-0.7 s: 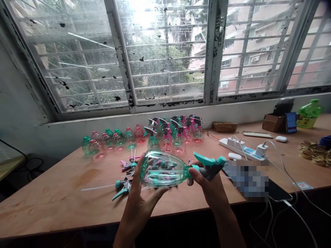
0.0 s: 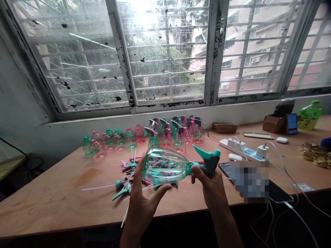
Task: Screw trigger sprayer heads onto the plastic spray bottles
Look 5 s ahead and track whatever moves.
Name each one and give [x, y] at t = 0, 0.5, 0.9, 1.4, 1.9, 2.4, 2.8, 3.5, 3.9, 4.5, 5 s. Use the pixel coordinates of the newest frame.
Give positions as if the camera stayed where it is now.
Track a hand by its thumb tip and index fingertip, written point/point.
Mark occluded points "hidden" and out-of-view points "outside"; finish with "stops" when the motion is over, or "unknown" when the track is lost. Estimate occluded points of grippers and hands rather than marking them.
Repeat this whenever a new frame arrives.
green translucent spray bottle: [165, 166] [168, 164] [169, 165] [169, 171] [164, 170] [164, 172] [170, 175] [166, 176] [166, 177] [165, 174] [166, 173]
teal and grey trigger sprayer head: [208, 162] [211, 162] [213, 163] [216, 165] [211, 166] [211, 167] [213, 165] [211, 166] stops
left hand: [166, 181]/[143, 156] [166, 181]/[146, 156] [165, 180]/[149, 159] [162, 186]/[149, 159] [163, 186]/[144, 157] [156, 183]/[144, 156] [165, 193]/[145, 160] [167, 193]/[144, 159] [165, 191]/[141, 159] [165, 188]/[143, 157] [167, 186]/[145, 157]

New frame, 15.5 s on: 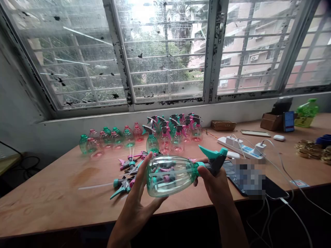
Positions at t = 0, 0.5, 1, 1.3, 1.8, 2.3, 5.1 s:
green translucent spray bottle: [170, 176] [167, 176] [165, 175] [161, 181] [178, 180] [176, 172] [187, 143]
teal and grey trigger sprayer head: [214, 161] [209, 163] [208, 168] [211, 185] [213, 158] [213, 156] [187, 127]
pink translucent spray bottle: [94, 147] [94, 147] [94, 147] [94, 147] [94, 147] [94, 147] [183, 229]
left hand: [164, 193]/[147, 159] [162, 190]/[146, 157] [166, 194]/[145, 157] [147, 199]/[145, 157] [188, 193]/[170, 167] [176, 191]/[166, 164] outside/[176, 208]
right hand: [195, 166]/[194, 164] [191, 167]/[190, 167] [189, 170]/[189, 173] [184, 186]/[188, 175] [204, 163]/[196, 165] [199, 161]/[197, 165] unknown

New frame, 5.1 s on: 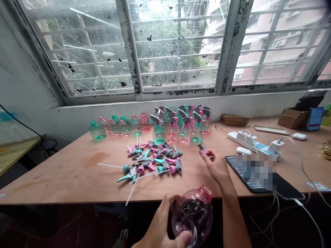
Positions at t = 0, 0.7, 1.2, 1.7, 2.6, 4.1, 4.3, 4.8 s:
pink translucent spray bottle: [192, 217] [177, 177] [176, 178] [177, 177] [181, 178] [183, 180] [185, 179] [189, 181]
pink and grey trigger sprayer head: hidden [222, 142] [182, 146] [195, 144] [237, 137] [214, 169] [214, 169] [218, 166]
left hand: [191, 237]/[182, 196] [176, 186]/[170, 164] [176, 186]/[170, 164] [178, 187]/[172, 164] [180, 187]/[175, 165] [186, 197]/[177, 164] [175, 185]/[177, 164] [185, 198]/[179, 164]

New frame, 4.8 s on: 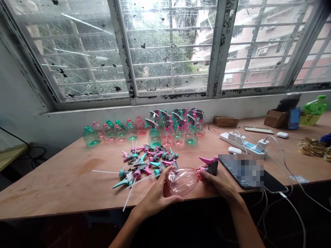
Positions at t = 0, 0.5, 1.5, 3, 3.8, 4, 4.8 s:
pink translucent spray bottle: [183, 181] [183, 183] [183, 180] [183, 176] [182, 174] [182, 174] [184, 177]
left hand: [181, 200]/[174, 167] [176, 190]/[173, 166] [180, 201]/[168, 161] [177, 193]/[167, 162] [177, 191]/[166, 161] [177, 190]/[166, 161] [179, 196]/[168, 162]

